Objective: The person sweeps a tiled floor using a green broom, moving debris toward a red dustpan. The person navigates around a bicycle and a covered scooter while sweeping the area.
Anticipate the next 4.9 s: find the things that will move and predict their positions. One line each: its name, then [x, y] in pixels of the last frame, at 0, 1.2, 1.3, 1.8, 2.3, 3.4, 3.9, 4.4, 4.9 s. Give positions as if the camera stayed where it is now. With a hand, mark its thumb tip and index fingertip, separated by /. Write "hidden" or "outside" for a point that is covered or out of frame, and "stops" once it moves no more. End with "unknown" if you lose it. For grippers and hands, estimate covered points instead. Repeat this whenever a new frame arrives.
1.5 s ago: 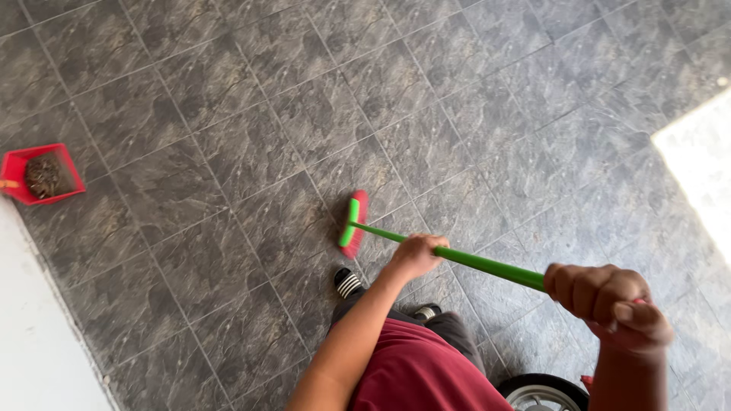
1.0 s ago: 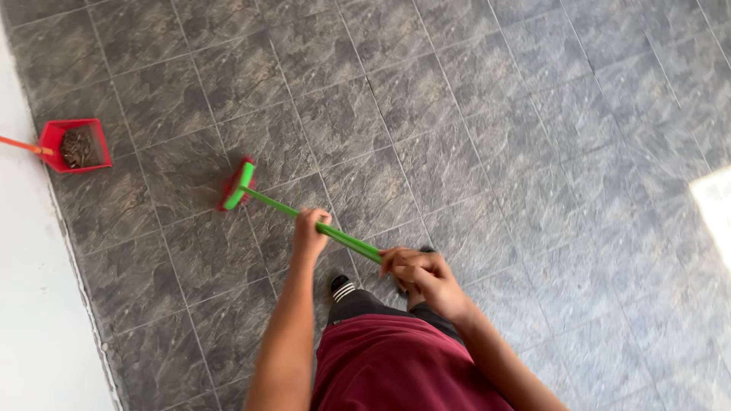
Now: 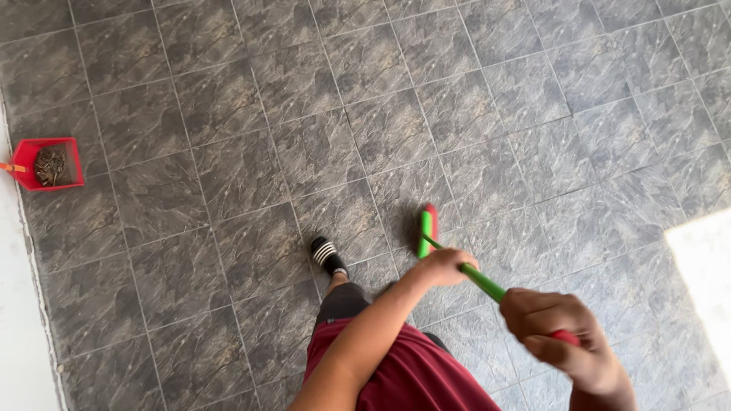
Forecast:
green broom with red bristles: [468, 271] [270, 148] [301, 133] [496, 125] [462, 117] [358, 43] [431, 35] [361, 46] outside
left hand: [472, 274]/[474, 277] [293, 148]/[293, 153] [329, 144]/[329, 150] [511, 148]/[503, 154] [458, 141]/[455, 141] [376, 70]/[378, 83] [460, 69]/[449, 85] [376, 87]/[373, 92] [366, 26]/[367, 41]
right hand: [535, 347]/[548, 352] [353, 123]/[362, 142] [399, 87]/[411, 115] [520, 120]/[548, 128] [601, 76]/[610, 91] outside outside outside outside

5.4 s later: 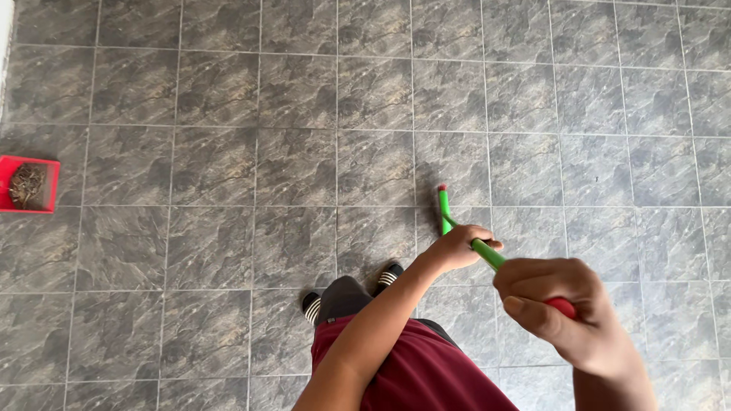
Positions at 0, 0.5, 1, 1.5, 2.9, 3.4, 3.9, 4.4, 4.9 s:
green broom with red bristles: [480, 247] [436, 229] [332, 212] [296, 196] [415, 142] [354, 131] [459, 122] [635, 154] [558, 148]
left hand: [501, 247]/[491, 251] [438, 235]/[436, 238] [348, 211]/[339, 217] [313, 189]/[312, 197] [424, 166]/[424, 167] [364, 155]/[362, 163] [468, 160]/[459, 163] [620, 182]/[599, 191] [528, 162]/[512, 168]
right hand: [522, 311]/[520, 317] [590, 255]/[592, 272] [421, 213]/[427, 233] [395, 185]/[389, 214] [539, 118]/[545, 140] [453, 74]/[457, 101] [679, 69]/[666, 121] outside outside/[709, 161]

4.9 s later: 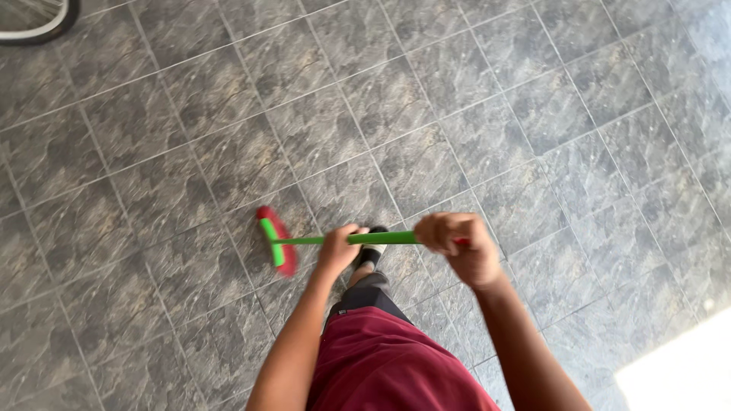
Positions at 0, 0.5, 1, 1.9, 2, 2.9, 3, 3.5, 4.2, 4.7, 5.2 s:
green broom with red bristles: [356, 239] [492, 178] [570, 128] [431, 137] [402, 161] [239, 240] [267, 215] [358, 123] [250, 203] [198, 192] [385, 38]
left hand: [365, 228]/[356, 238] [498, 191]/[496, 197] [574, 150]/[564, 156] [422, 151]/[424, 149] [394, 171]/[393, 169] [255, 212]/[261, 217] [285, 187]/[295, 187] [376, 123]/[376, 118] [258, 194]/[266, 205] [220, 175]/[231, 196] [412, 52]/[414, 62]
right hand: [460, 216]/[456, 249] outside [622, 140]/[632, 152] [560, 22]/[559, 67] [510, 69]/[514, 107] [236, 185]/[290, 204] [260, 168]/[269, 169] [352, 64]/[384, 63] [276, 151]/[294, 161] [210, 78]/[242, 120] outside

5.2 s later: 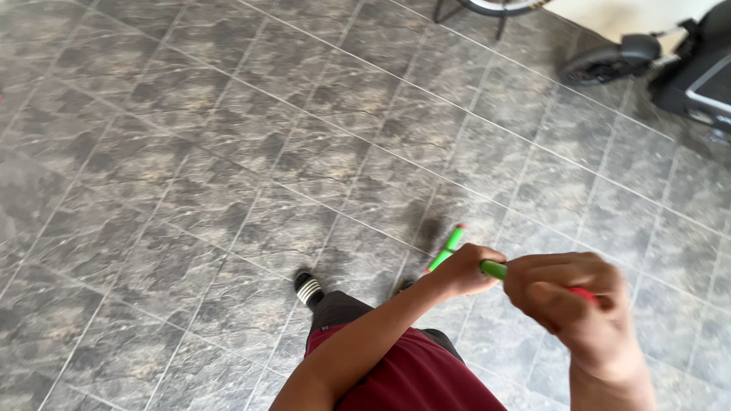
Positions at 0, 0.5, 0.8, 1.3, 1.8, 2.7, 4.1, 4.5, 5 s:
green broom with red bristles: [490, 268] [516, 261] [460, 233] [281, 186] [314, 139] [501, 118] [410, 49] [392, 67] [311, 71]
left hand: [505, 271]/[499, 277] [528, 260]/[501, 273] [473, 234]/[452, 244] [298, 184]/[293, 192] [343, 143]/[342, 155] [510, 134]/[500, 152] [443, 91]/[426, 107] [408, 108]/[404, 113] [321, 94]/[319, 94]
right hand: [541, 297]/[559, 324] [658, 330]/[663, 336] [607, 278]/[608, 286] [336, 191]/[326, 207] [400, 113]/[411, 139] [635, 90]/[643, 105] [397, 2]/[420, 14] [479, 1]/[497, 22] [383, 21]/[388, 44]

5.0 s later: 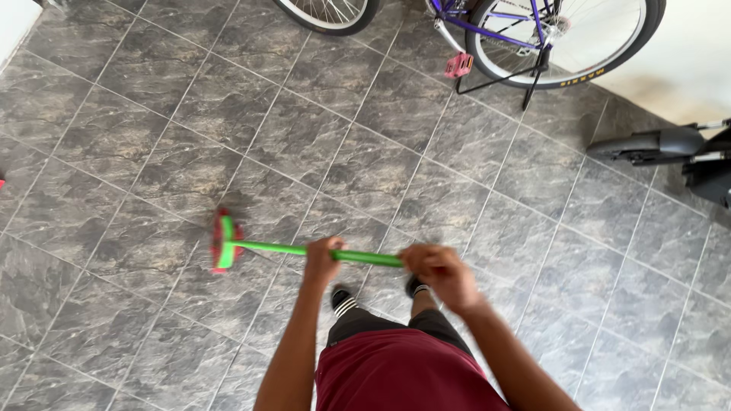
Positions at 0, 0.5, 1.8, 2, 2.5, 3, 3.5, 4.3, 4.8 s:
green broom with red bristles: [340, 255] [538, 201] [587, 69] [516, 75] [447, 74] outside [563, 31] [344, 97] [432, 13]
left hand: [346, 244]/[344, 243] [529, 204]/[524, 214] [574, 106]/[565, 106] [501, 111]/[500, 111] [434, 92]/[429, 99] [628, 32]/[634, 23] [547, 60]/[537, 72] [340, 107]/[333, 115] [443, 28]/[444, 52]
right hand: [430, 256]/[434, 277] outside outside outside/[695, 14] [564, 10]/[563, 30] outside outside [423, 49]/[427, 61] outside

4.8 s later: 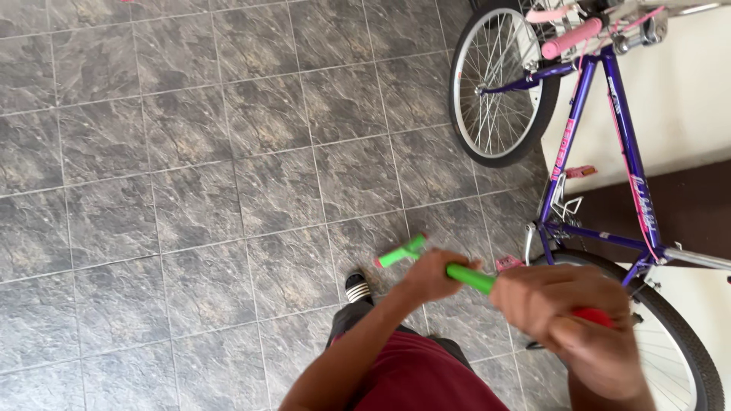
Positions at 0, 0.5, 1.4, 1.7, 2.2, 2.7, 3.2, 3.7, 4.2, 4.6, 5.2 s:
green broom with red bristles: [457, 272] [366, 232] [430, 150] [559, 187] [526, 178] [400, 125] [292, 50] [227, 156] [216, 155] outside [170, 4]
left hand: [479, 268]/[465, 280] [387, 227]/[375, 235] [438, 155]/[430, 160] [546, 212]/[558, 201] [513, 200]/[519, 197] [407, 138]/[400, 143] [326, 66]/[311, 77] [250, 158]/[258, 172] [237, 152]/[239, 158] [184, 2]/[193, 12] [203, 24]/[212, 40]
right hand: [558, 322]/[558, 348] [429, 278]/[431, 296] [608, 159]/[626, 183] [707, 178]/[706, 194] [678, 168]/[669, 188] [488, 112]/[496, 126] [389, 18]/[405, 20] outside/[221, 26] [167, 34]/[197, 42] outside outside

